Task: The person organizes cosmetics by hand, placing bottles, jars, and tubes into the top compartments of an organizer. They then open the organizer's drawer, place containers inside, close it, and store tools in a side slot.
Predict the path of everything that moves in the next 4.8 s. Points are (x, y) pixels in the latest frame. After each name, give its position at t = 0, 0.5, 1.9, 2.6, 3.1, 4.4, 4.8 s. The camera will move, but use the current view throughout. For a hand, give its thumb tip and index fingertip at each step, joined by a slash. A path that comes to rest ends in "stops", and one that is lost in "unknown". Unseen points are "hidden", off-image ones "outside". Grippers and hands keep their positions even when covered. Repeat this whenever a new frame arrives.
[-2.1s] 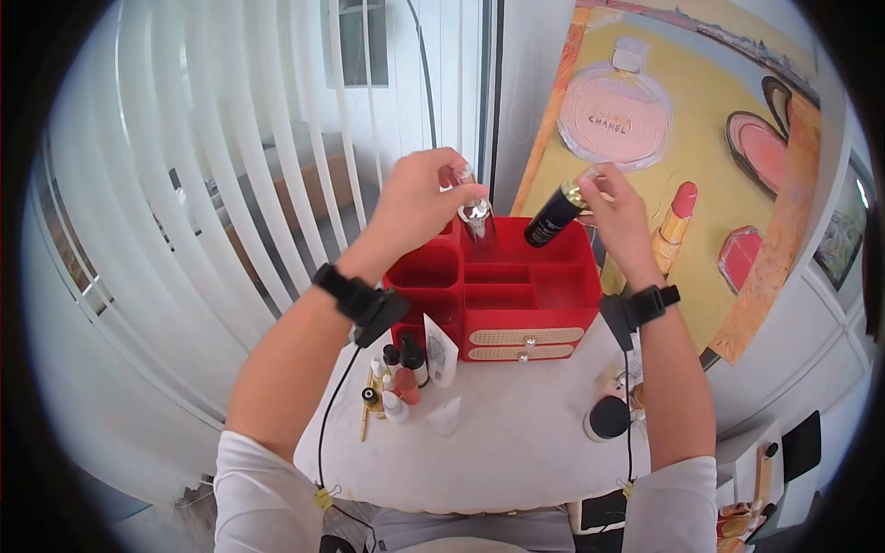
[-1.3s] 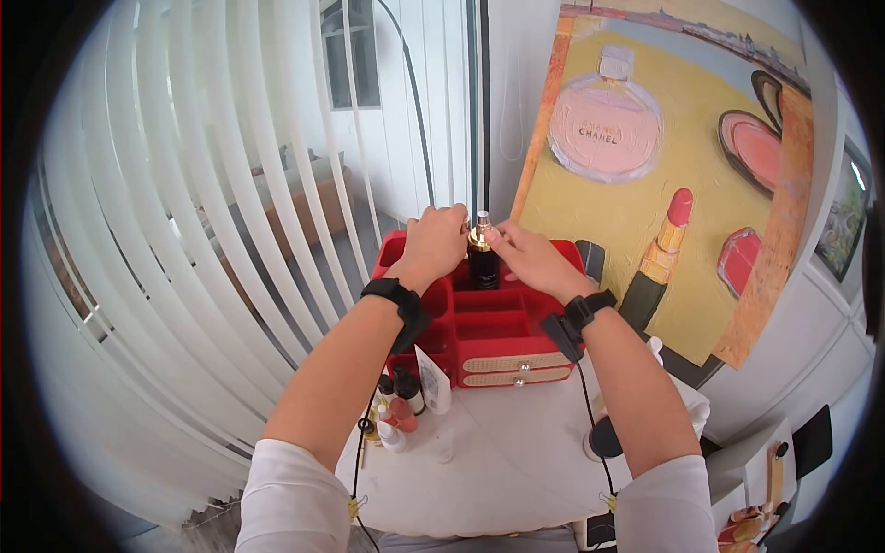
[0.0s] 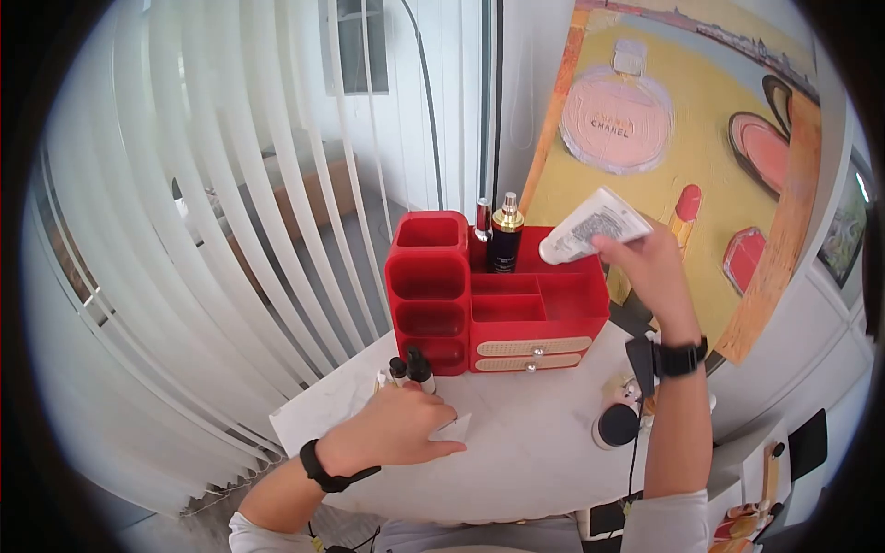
large white tube: (592, 228) (526, 224) (532, 217) stops
dark spray bottle with white label: (420, 371) (420, 371) (549, 241) stops
small white tube: (458, 429) (458, 429) (478, 440) (514, 324) (582, 227) (565, 216) (565, 216)
small white bottle with white cap: (402, 419) (402, 419) (402, 419) (402, 419) (402, 419) (426, 436) (476, 369)
coral bottle: (417, 397) (417, 397) (417, 397) (417, 397) (417, 397) (445, 431) (551, 367)
small amber bottle with black cap: (381, 413) (381, 413) (381, 413) hidden hidden (403, 425) (456, 373)
left hand: (456, 445)/(439, 425) (454, 430)/(441, 423) (467, 445)/(460, 435) (512, 336)/(504, 316) (430, 389)/(431, 358) (435, 450)/(417, 431) (495, 388)/(470, 368)
right hand: (595, 239)/(597, 228) (534, 238)/(533, 221) (544, 233)/(558, 222) (529, 361)/(528, 326) (579, 239)/(592, 231) (445, 448)/(440, 428) (524, 380)/(529, 353)

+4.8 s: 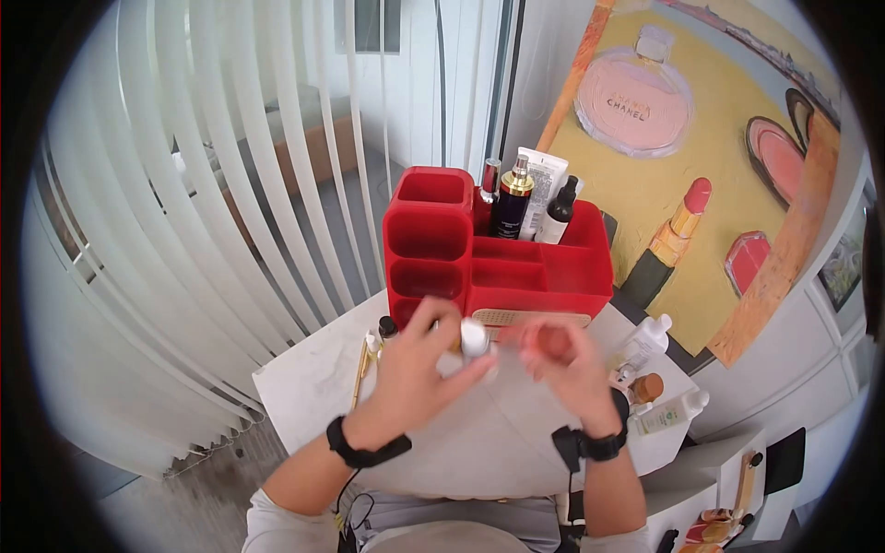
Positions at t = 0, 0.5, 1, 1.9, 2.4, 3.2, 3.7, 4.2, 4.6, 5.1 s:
small white bottle with white cap: (473, 337) (505, 221) (489, 224) stops
coral bottle: (550, 343) (529, 230) (512, 236) stops
small amber bottle with black cap: (451, 340) (460, 314) (470, 288) (536, 240) stops
small white bottle with black cap: (387, 329) (387, 329) (387, 329) (387, 329) (402, 338) (484, 257) stops
gold nail polish with white cap: (373, 345) (373, 345) (373, 345) (373, 345) (371, 346) (469, 290) (508, 253) (504, 273) stops
pink nail polish with white cap: (392, 364) (392, 364) (392, 364) (392, 364) (390, 364) (500, 321) (532, 274) stops
left hand: (491, 359)/(466, 336) (504, 242)/(485, 231) (509, 270)/(494, 215) (377, 374)/(362, 330) (394, 374)/(392, 361) (508, 330)/(504, 311) (534, 283)/(524, 265) (504, 326)/(521, 285) (439, 344)/(440, 340) (440, 358)/(440, 351)
right hand: (521, 354)/(529, 325) (512, 246)/(523, 224) (510, 310)/(524, 261) (529, 260)/(542, 232) (405, 353)/(398, 328) (543, 281)/(557, 250) (533, 295)/(537, 276) (528, 314)/(551, 272) (614, 354)/(621, 330) (652, 294)/(651, 276)

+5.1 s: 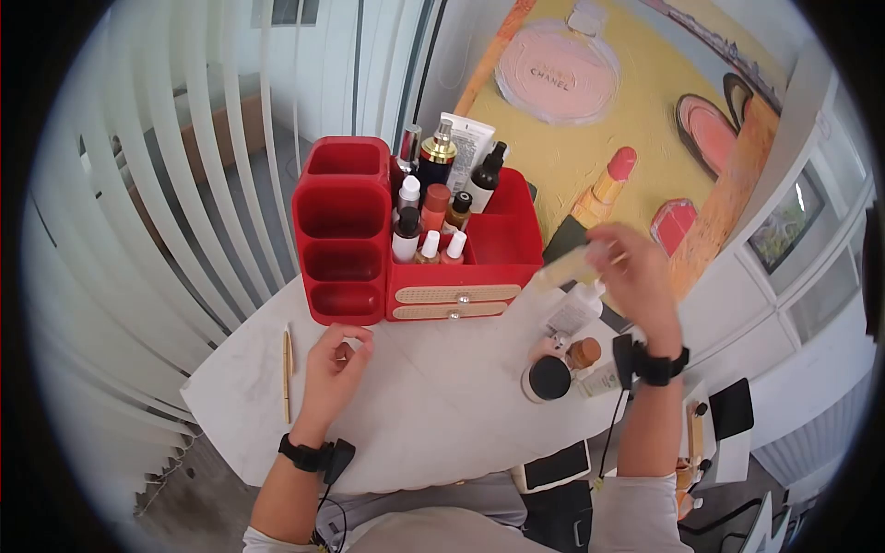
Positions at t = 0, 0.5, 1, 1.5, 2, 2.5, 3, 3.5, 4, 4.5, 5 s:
pale translucent tube: (567, 267) (505, 186) stops
pale pink bottle with silver cap: (550, 347) (550, 347) (548, 346) (560, 194) (512, 199) stops
round jar with black lid: (548, 377) (548, 377) (548, 377) (548, 377) (548, 377) (548, 377) (548, 377) (415, 377) (417, 385) (417, 396) (399, 389)
small jar with shiny silver lid: hidden hidden hidden (556, 343) (556, 343) (556, 343) (556, 343) (516, 347) (467, 374) (459, 385) (446, 382)
left hand: (368, 346)/(367, 339) (379, 355)/(377, 348) (398, 377)/(397, 362) (389, 367)/(385, 356) (389, 368)/(385, 359) (400, 382)/(395, 369) (409, 409)/(409, 355) (411, 413)/(417, 357) (409, 424)/(415, 355) (413, 428)/(421, 365) (408, 417)/(405, 360)
right hand: (589, 262)/(587, 244) (507, 170)/(515, 156) (553, 340)/(559, 332) (570, 171)/(579, 177) (509, 188)/(523, 186) (553, 353)/(561, 339) (481, 398)/(494, 360) (511, 374)/(523, 342) (467, 391)/(467, 356) (455, 402)/(453, 366) (533, 368)/(550, 335)

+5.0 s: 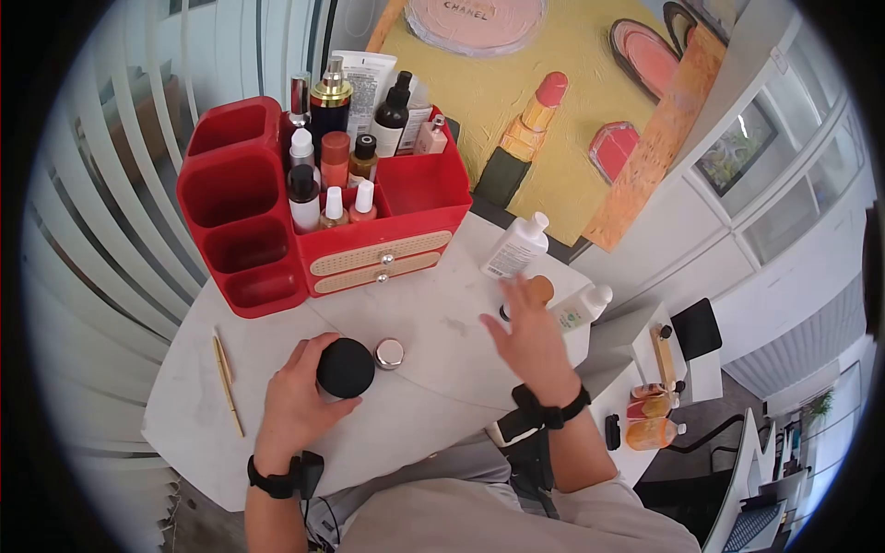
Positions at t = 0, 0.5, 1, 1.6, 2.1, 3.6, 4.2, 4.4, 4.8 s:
small dark jar with pale lid: (507, 311) (507, 311) (488, 315) (404, 316) (419, 136) (409, 150) stops
clear nail polish with white cap: (527, 322) (527, 322) (527, 322) (527, 322) (527, 322) (527, 322) (527, 322) (439, 312) (476, 180)
amber jar with tan lid: (535, 292) (535, 292) (535, 292) (535, 292) hidden (470, 176) (433, 171) stops
right hand: (482, 321)/(495, 282) (516, 335)/(521, 302) (489, 330)/(495, 313) (408, 325)/(411, 305) (418, 144)/(418, 128) (475, 195)/(480, 145) (453, 267)/(460, 251) (429, 318)/(436, 305) (466, 178)/(476, 170)

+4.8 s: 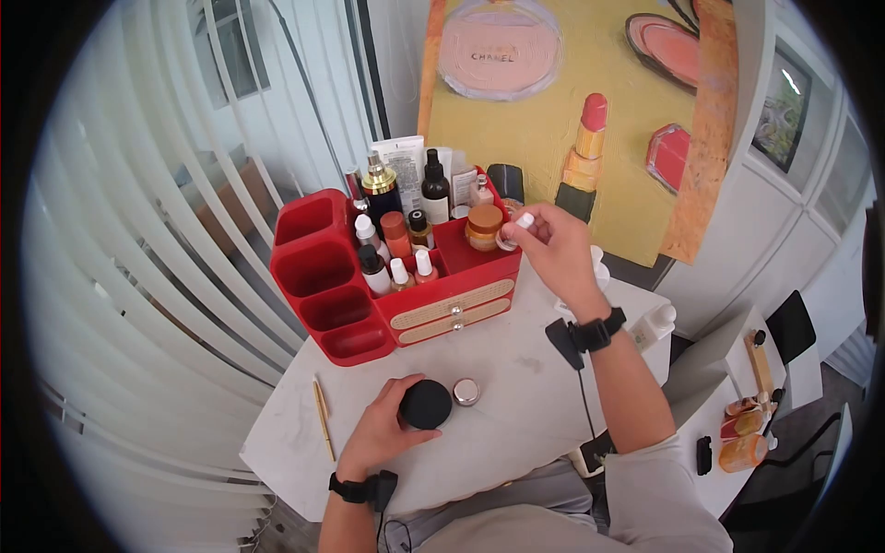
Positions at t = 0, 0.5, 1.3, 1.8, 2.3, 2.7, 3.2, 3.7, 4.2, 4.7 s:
round jar with black lid: (425, 404) (426, 405) (426, 404) (429, 405) (427, 404) (428, 405) (418, 400) (441, 359) (466, 338) (489, 305)
small jar with shiny silver lid: (465, 391) (465, 391) (447, 232) (444, 236) (444, 236) (444, 236) hidden hidden hidden hidden
large flat white bottle: (597, 268) (597, 268) (597, 268) (578, 284) (493, 207) (468, 224) stops
red drawer with rattan front: (455, 321) (455, 321) (455, 321) (455, 321) (455, 321) (455, 321) (455, 324) (484, 371) stops
left hand: (437, 434)/(423, 376) (437, 433)/(422, 375) (438, 434)/(423, 376) (433, 432)/(417, 375) (436, 434)/(422, 376) (435, 434)/(419, 378) (431, 430)/(408, 374) (466, 388)/(436, 334) (467, 384)/(460, 363) (484, 383)/(480, 358)
right hand: (508, 231)/(517, 220) (472, 392)/(465, 366) (457, 249)/(441, 223) (575, 287)/(591, 259) (498, 213)/(520, 163) (466, 238)/(476, 195) (454, 345)/(450, 327) (487, 405)/(478, 391) (489, 408)/(479, 390) (532, 411)/(536, 385)

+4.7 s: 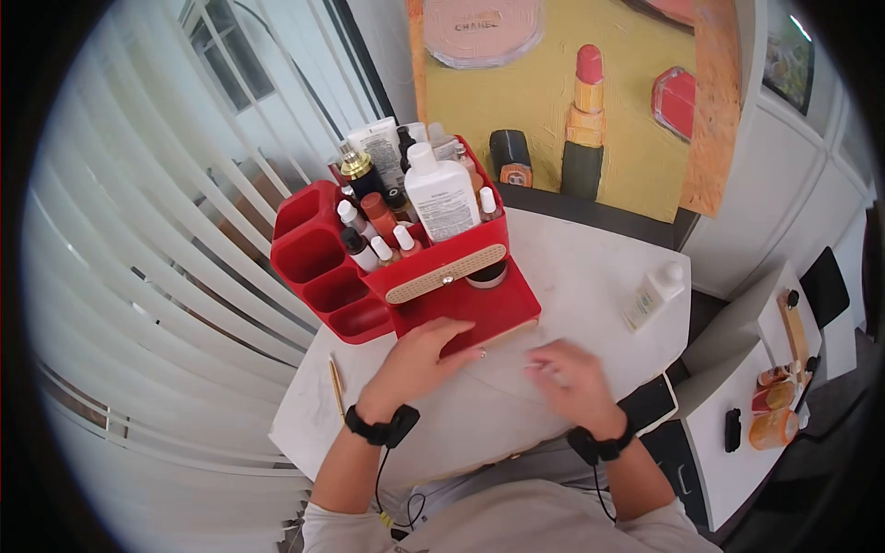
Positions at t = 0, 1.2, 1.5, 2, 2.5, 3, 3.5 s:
red drawer with rattan front: (477, 344) (475, 347) (465, 318) (456, 292) stops
long thin gold makeup brush: (337, 390) (337, 390) (337, 390) (337, 390) (331, 395) (337, 336) hidden
left hand: (475, 353)/(472, 327) (475, 408)/(478, 371) (464, 374)/(464, 339) (397, 382)/(386, 369) (336, 418)/(330, 424) (322, 349)/(329, 363) (333, 335)/(347, 351)
right hand: (529, 381)/(530, 354) (517, 258)/(506, 250) (540, 232)/(536, 227) (540, 237)/(534, 231) (535, 242)/(530, 237) stops

